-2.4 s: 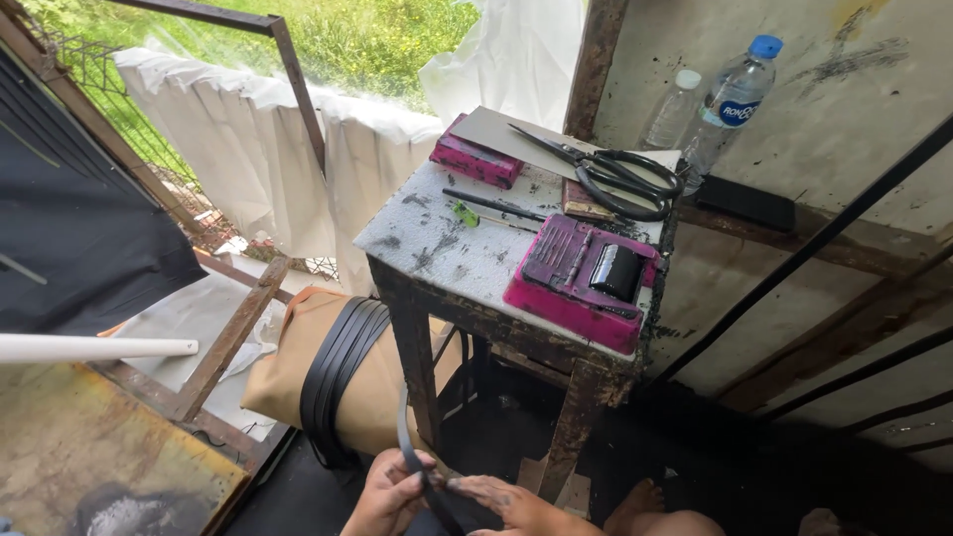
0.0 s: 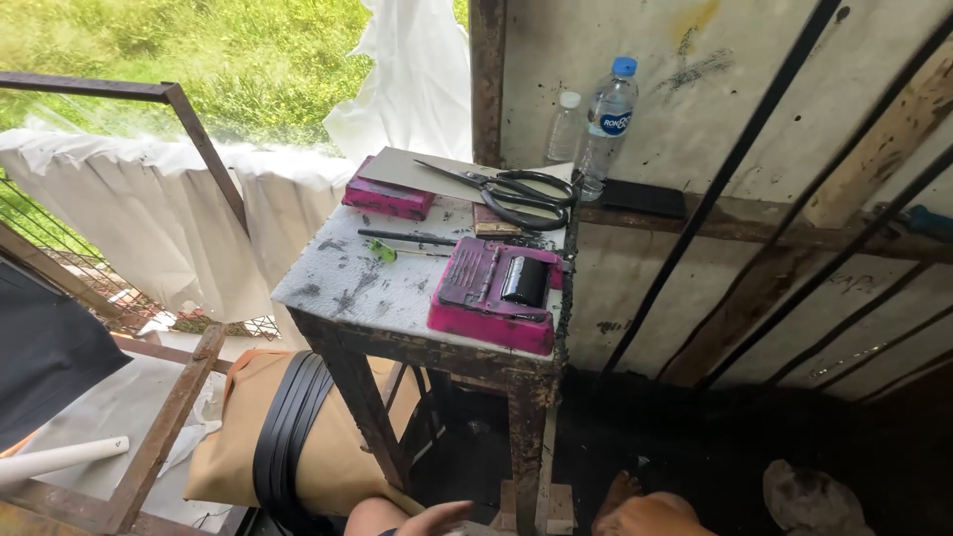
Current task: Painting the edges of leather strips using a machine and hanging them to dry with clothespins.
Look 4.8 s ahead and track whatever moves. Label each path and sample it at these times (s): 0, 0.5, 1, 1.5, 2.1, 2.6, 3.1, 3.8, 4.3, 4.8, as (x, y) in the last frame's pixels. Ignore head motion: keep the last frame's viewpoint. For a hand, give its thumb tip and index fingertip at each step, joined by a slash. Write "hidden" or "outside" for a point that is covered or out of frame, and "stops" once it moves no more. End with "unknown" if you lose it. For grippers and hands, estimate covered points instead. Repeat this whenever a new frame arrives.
black leather strip: hidden (544, 471) (442, 387) (346, 320) (306, 254) (297, 252) (430, 213) (390, 248) (360, 241) (369, 289)
black-handled metal scissors: (500, 189) (500, 189) (500, 189) (500, 189) (500, 189) (500, 189) (500, 189) (504, 168) (665, 287) (577, 454)
left hand: outside/(492, 498) (487, 487)/(490, 476) (352, 414)/(366, 390) (260, 337)/(267, 305) (291, 229)/(293, 203) (459, 238)/(463, 221) (414, 221)/(425, 205) (389, 260)/(372, 206) (467, 327)/(445, 242) (545, 402)/(529, 332)
right hand: outside (624, 481)/(613, 465) (679, 378)/(660, 346) (627, 321)/(617, 300) (527, 238)/(521, 239) (537, 234)/(522, 238) (556, 168)/(547, 169) (547, 194)/(543, 172) (637, 321)/(619, 301) (576, 485)/(542, 451)

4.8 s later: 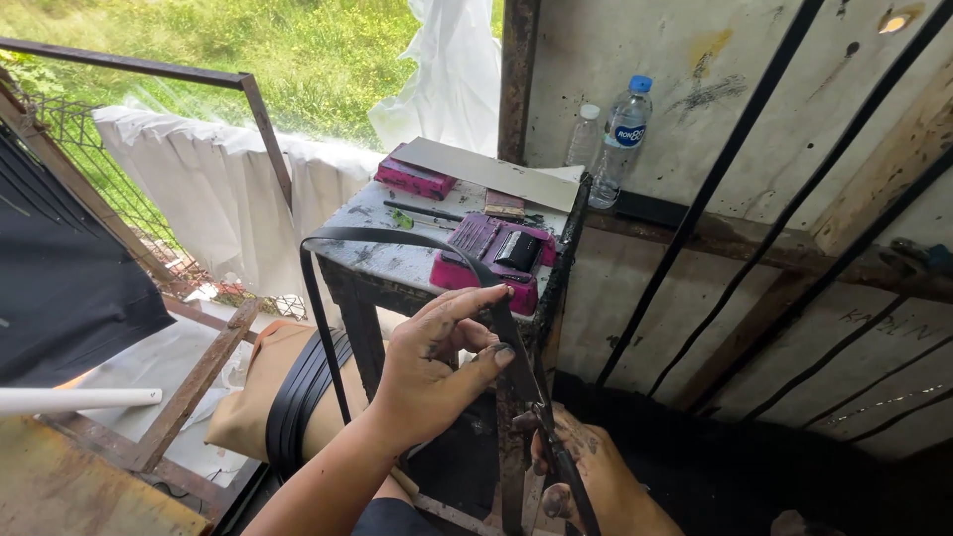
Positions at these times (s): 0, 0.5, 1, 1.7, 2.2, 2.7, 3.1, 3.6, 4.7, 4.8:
black leather strip: (372, 235) (358, 237) (358, 236) (355, 234) (351, 240) (356, 244) (358, 253) (431, 301) (423, 306) (425, 307)
black-handled metal scissors: (546, 426) (538, 423) (534, 420) (529, 430) (527, 429) (523, 434) (523, 450) (524, 449) (522, 458) (525, 457)
left hand: (509, 351)/(501, 289) (499, 361)/(489, 304) (494, 359)/(483, 305) (470, 349)/(451, 291) (480, 374)/(464, 309) (465, 358)/(461, 314) (468, 374)/(444, 304) (469, 383)/(447, 312) stops
right hand: (541, 450)/(517, 422) (525, 475)/(516, 442) (524, 474)/(518, 437) (523, 493)/(510, 430) (510, 487)/(522, 462) (518, 494)/(511, 442) (515, 511)/(490, 435) (499, 496)/(496, 432) (491, 469)/(485, 439) (494, 468)/(488, 442)

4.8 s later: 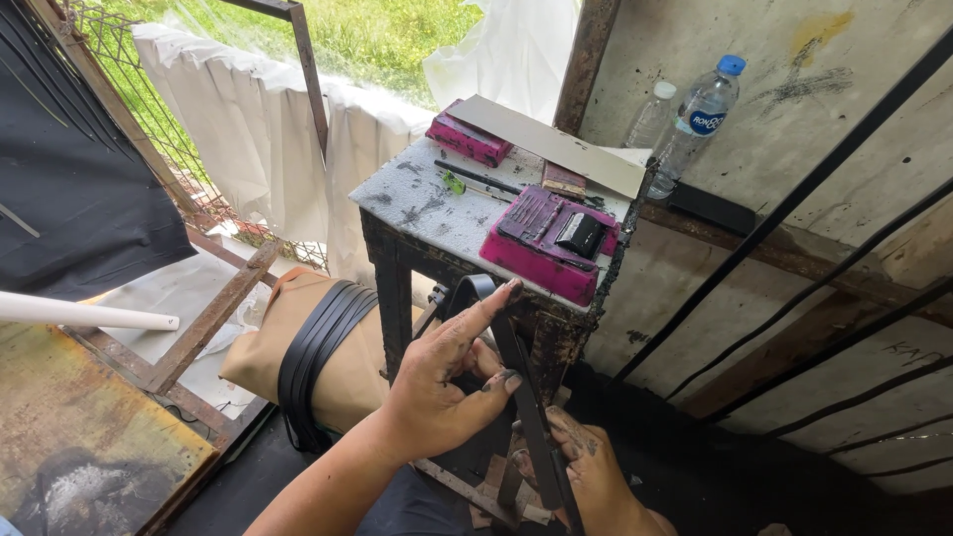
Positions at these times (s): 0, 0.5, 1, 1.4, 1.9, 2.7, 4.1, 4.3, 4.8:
black leather strip: (479, 283) (483, 289) (469, 278) (466, 281) (472, 289) (476, 302) (477, 296) (476, 306) (491, 331)
left hand: (510, 374)/(501, 291) (506, 363)/(505, 296) (501, 374)/(488, 285) (499, 374)/(483, 286) (499, 368)/(496, 292) (489, 351)/(469, 275) (491, 348)/(498, 312) (488, 356)/(460, 278) (494, 368)/(477, 290)
right hand: (519, 455)/(516, 428) (518, 457)/(519, 445) (515, 454)/(510, 428) (514, 455)/(516, 456) (510, 462)/(507, 422) (513, 465)/(507, 430) stops

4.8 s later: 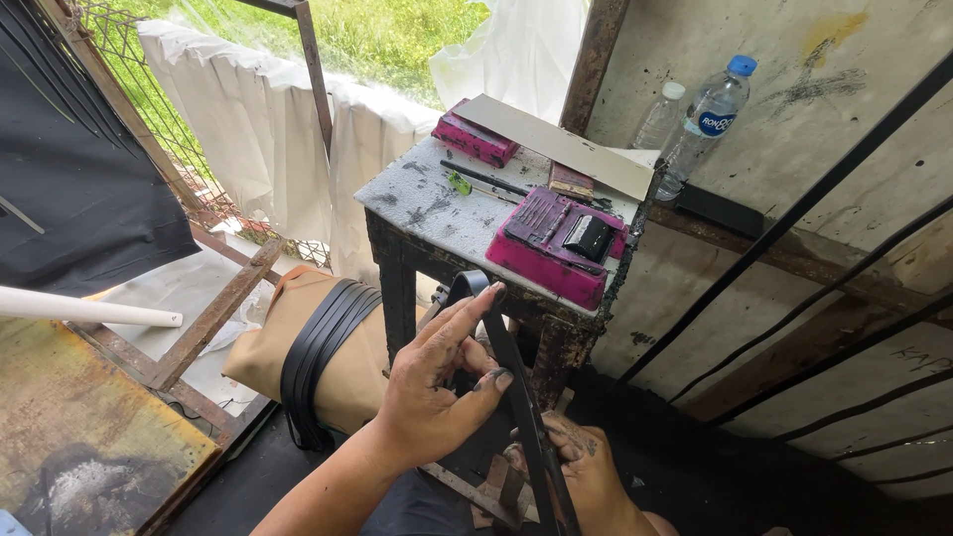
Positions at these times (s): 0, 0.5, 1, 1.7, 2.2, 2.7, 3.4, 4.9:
left hand: (502, 372)/(485, 293) (488, 358)/(469, 286) (492, 367)/(486, 297) (489, 361)/(484, 302) (497, 369)/(491, 309) (487, 358)/(461, 284) (500, 370)/(490, 297) (484, 352)/(465, 286)
right hand: (512, 455)/(512, 440) (506, 465)/(504, 432) (513, 454)/(514, 439) (508, 458)/(502, 432) (510, 453)/(509, 445) (512, 461)/(506, 437) (507, 453)/(510, 441) (500, 457)/(496, 429)

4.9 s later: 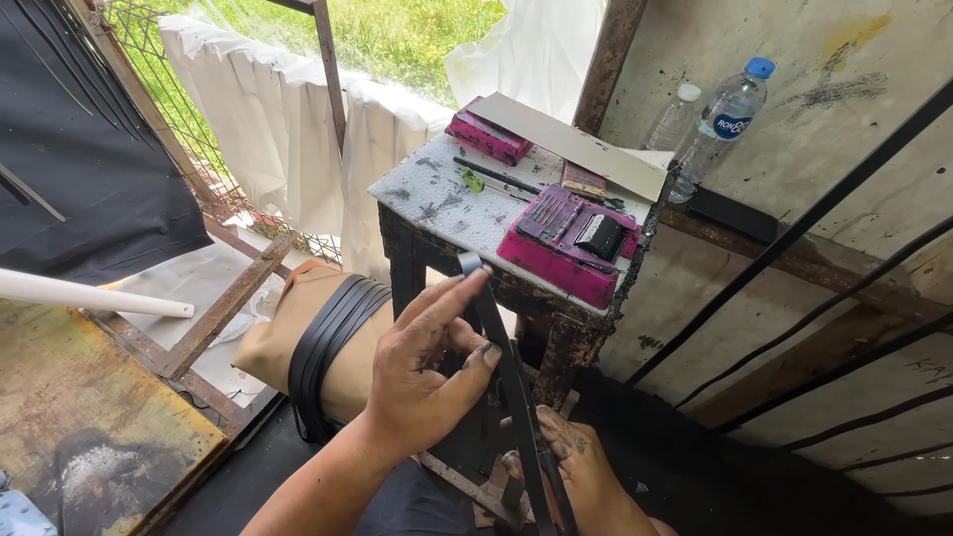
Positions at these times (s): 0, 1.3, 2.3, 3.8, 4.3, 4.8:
black-handled metal scissors: (546, 457) (531, 443) (545, 445) stops
left hand: (494, 349)/(477, 283) (489, 348)/(469, 283) (496, 351)/(487, 303) (487, 352)/(481, 296) (500, 371)/(494, 302) (496, 350)/(492, 299)
right hand: (506, 456)/(502, 427) (514, 447)/(496, 433) (512, 450)/(507, 437) (511, 451)/(503, 429) (504, 442)/(502, 429) (526, 442)/(508, 432)

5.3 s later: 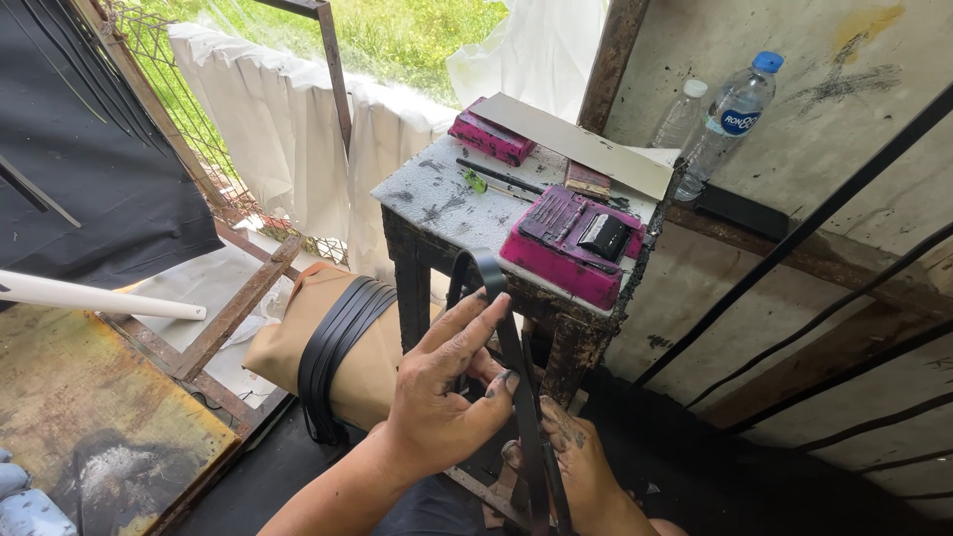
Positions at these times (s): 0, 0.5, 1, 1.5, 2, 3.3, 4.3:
left hand: (501, 377)/(498, 306) (500, 356)/(501, 312) (501, 376)/(494, 306) (504, 361)/(504, 309) (493, 367)/(484, 293) (495, 372)/(488, 300) (489, 365)/(480, 292)
right hand: (510, 442)/(503, 398) (523, 448)/(511, 439) (505, 446)/(499, 412) (516, 447)/(509, 434) (505, 451)/(500, 414) (502, 451)/(499, 414) (506, 457)/(502, 423)

